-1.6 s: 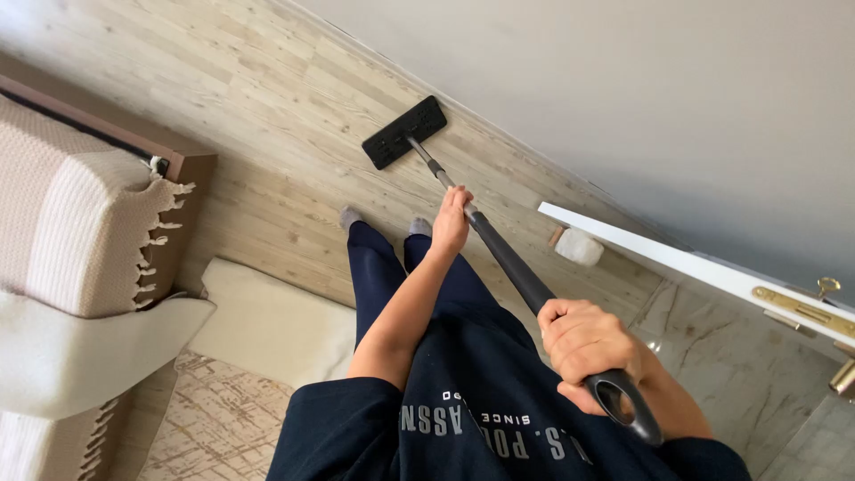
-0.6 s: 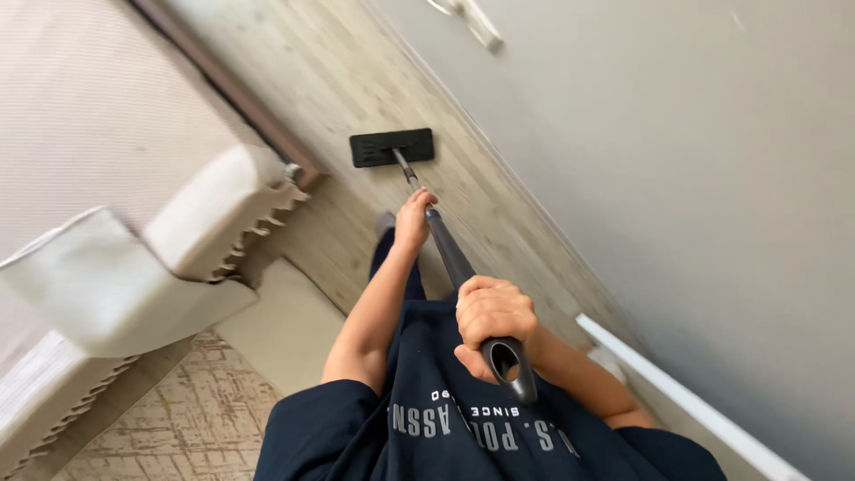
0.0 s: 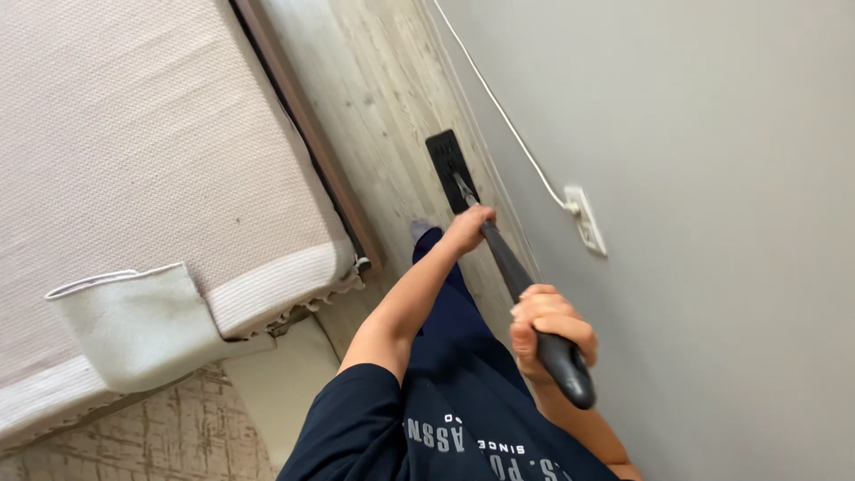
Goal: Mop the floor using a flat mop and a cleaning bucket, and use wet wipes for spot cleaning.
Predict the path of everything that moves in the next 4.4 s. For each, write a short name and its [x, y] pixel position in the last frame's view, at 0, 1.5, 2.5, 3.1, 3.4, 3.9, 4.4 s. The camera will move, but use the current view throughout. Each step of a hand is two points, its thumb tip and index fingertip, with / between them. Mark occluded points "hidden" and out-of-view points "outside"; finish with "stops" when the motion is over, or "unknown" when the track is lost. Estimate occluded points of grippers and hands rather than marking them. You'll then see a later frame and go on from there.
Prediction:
flat mop with long black handle: [486, 227] outside [419, 118] outside [421, 21] [470, 122] [503, 277]
left hand: [495, 229]/[492, 222] [412, 33]/[405, 29] [428, 151]/[430, 146] [400, 25]/[406, 13] [434, 59]/[427, 56] [478, 141]/[471, 139] [500, 273]/[495, 266]
right hand: [518, 325]/[547, 322] outside [530, 202]/[535, 182] [443, 42]/[444, 29] [443, 54]/[455, 47] [517, 196]/[531, 191] [533, 444]/[552, 436]

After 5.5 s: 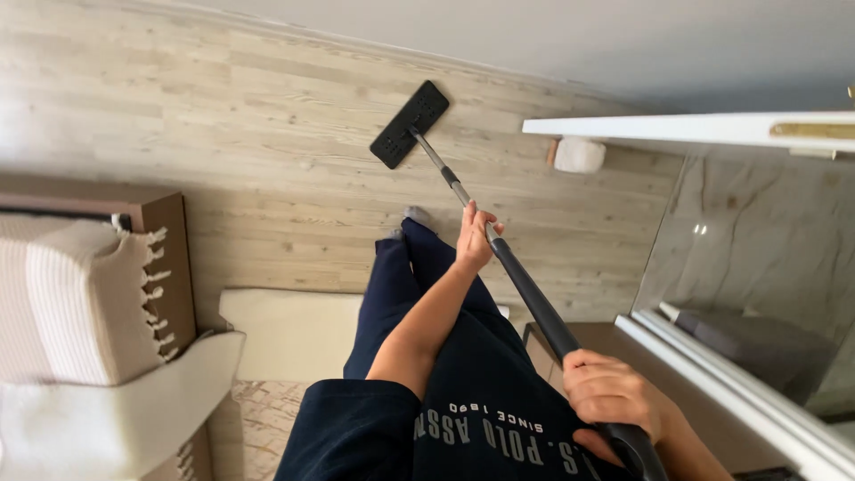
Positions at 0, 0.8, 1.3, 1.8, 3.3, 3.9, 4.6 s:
flat mop with long black handle: [496, 240] [554, 291] [660, 338] [750, 300] outside outside outside
left hand: [494, 231]/[494, 220] [506, 265]/[517, 258] [585, 300]/[587, 290] [658, 273]/[659, 264] [808, 284]/[798, 270] outside outside
right hand: [571, 434]/[586, 420] [667, 449]/[680, 454] [813, 475]/outside outside outside outside outside

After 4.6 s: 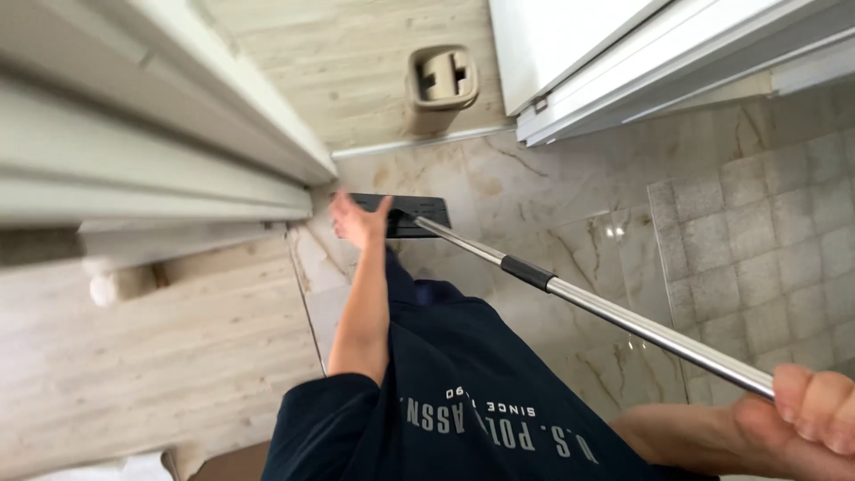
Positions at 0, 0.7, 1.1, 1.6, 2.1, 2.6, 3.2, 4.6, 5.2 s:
flat mop with long black handle: [528, 273] [538, 97] [541, 34] outside outside outside outside outside [511, 16]
left hand: [395, 198]/[345, 179] [476, 79]/[422, 54] [461, 99]/[421, 71] [390, 118]/[359, 118] [381, 118]/[359, 117] [389, 93]/[368, 88] [386, 96]/[367, 90] outside [504, 65]/[486, 33]
right hand: outside/[832, 440] [813, 150]/[789, 199] outside outside outside outside outside outside outside

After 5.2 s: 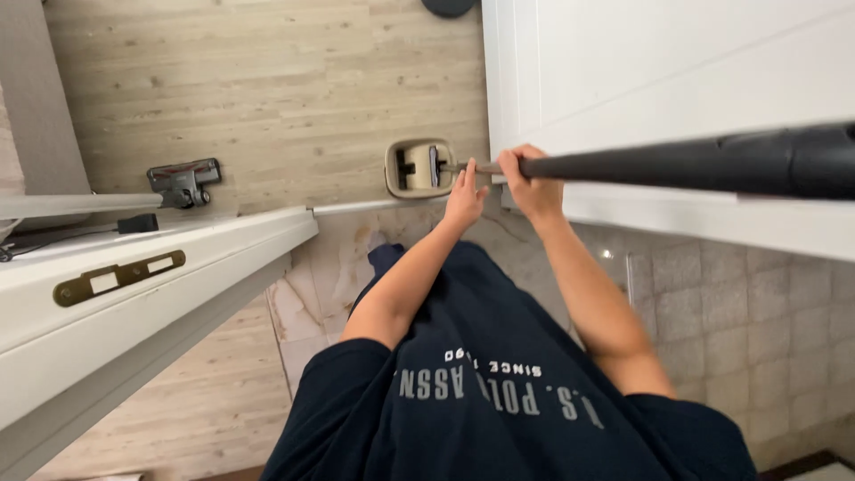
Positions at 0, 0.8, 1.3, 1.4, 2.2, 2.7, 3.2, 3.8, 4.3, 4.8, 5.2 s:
flat mop with long black handle: [492, 168] [570, 209] [568, 197] [568, 197] [498, 181] [495, 173] [490, 181] [497, 179] [550, 179] [566, 187] [563, 188]
left hand: [486, 190]/[471, 159] [533, 205]/[529, 178] [534, 199]/[530, 173] [531, 198]/[527, 171] [495, 205]/[485, 166] [496, 208]/[485, 169] [497, 212]/[485, 167] [494, 213]/[490, 169] [521, 197]/[524, 163] [526, 202]/[528, 163] [530, 201]/[542, 175]
right hand: [502, 156]/[503, 164] [804, 244]/[773, 240] [842, 250]/[776, 230] [835, 237]/[774, 229] [534, 166]/[526, 183] [529, 160]/[524, 173] [529, 159]/[521, 174] [538, 157]/[530, 177] [634, 150]/[616, 177] [748, 140]/[729, 163] [827, 223]/[774, 214]

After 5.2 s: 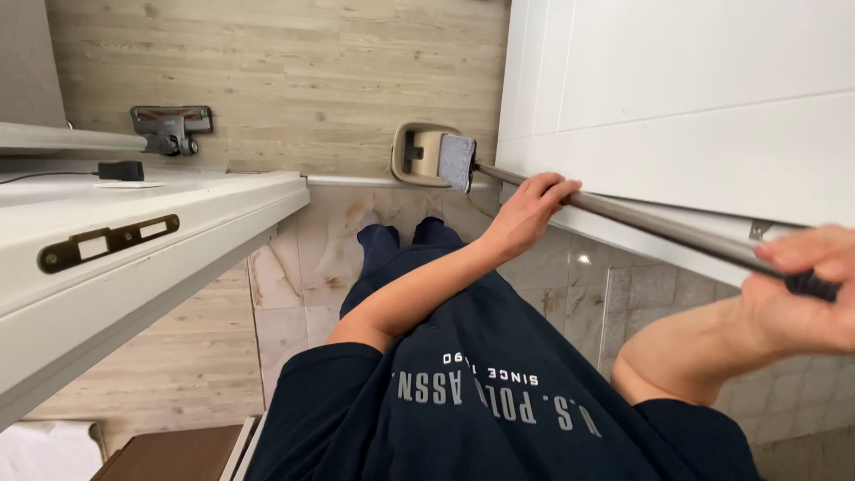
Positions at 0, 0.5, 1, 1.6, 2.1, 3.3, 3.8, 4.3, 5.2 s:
flat mop with long black handle: [601, 206] [585, 196] [562, 215] [545, 236] [531, 235] outside outside outside outside
left hand: [559, 211]/[577, 188] [533, 194]/[543, 173] [493, 198]/[462, 164] [464, 193]/[447, 158] [417, 179]/[394, 151] [361, 366]/[331, 354] outside outside outside
right hand: outside/[819, 272] [723, 190]/[693, 209] outside/[854, 327] [745, 343]/[812, 391] unknown

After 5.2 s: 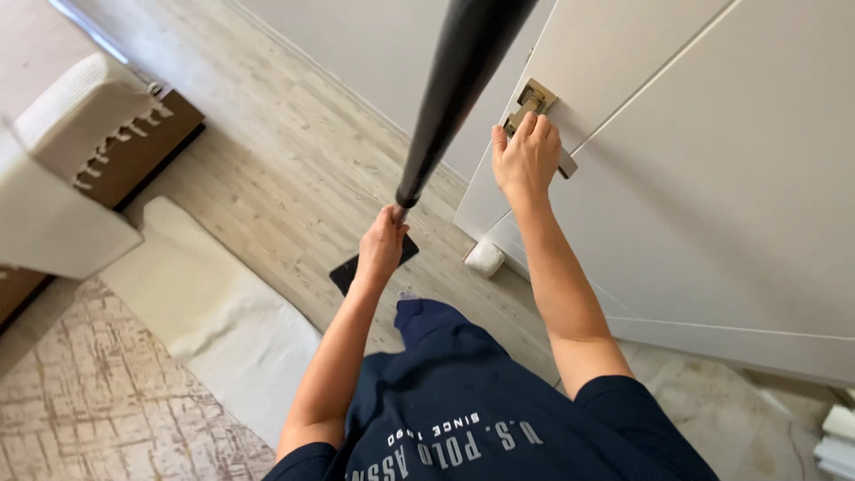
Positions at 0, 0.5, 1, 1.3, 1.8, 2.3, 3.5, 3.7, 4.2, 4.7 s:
flat mop with long black handle: [406, 200] [365, 138] [374, 176] [396, 203] [424, 292] [453, 242] [588, 253] [567, 251] [538, 243] [566, 237]
white door with brass handle: [655, 187] [663, 230] [596, 402] [590, 449] [512, 458] stops
left hand: [406, 224]/[396, 206] [367, 157]/[357, 149] [362, 178]/[367, 167] [387, 211]/[390, 197] [423, 282]/[427, 276] [439, 285]/[449, 281] [561, 289]/[563, 291] [542, 284]/[544, 288] [514, 278]/[517, 279] [533, 278]/[537, 278]
right hand: [500, 126]/[530, 114] [491, 174]/[503, 190] [456, 313]/[467, 321] [448, 394]/[465, 409] [342, 259]/[438, 272] [419, 187]/[417, 194] [571, 199]/[572, 218] [543, 197]/[544, 216] [502, 188]/[505, 207] [548, 185]/[557, 204]

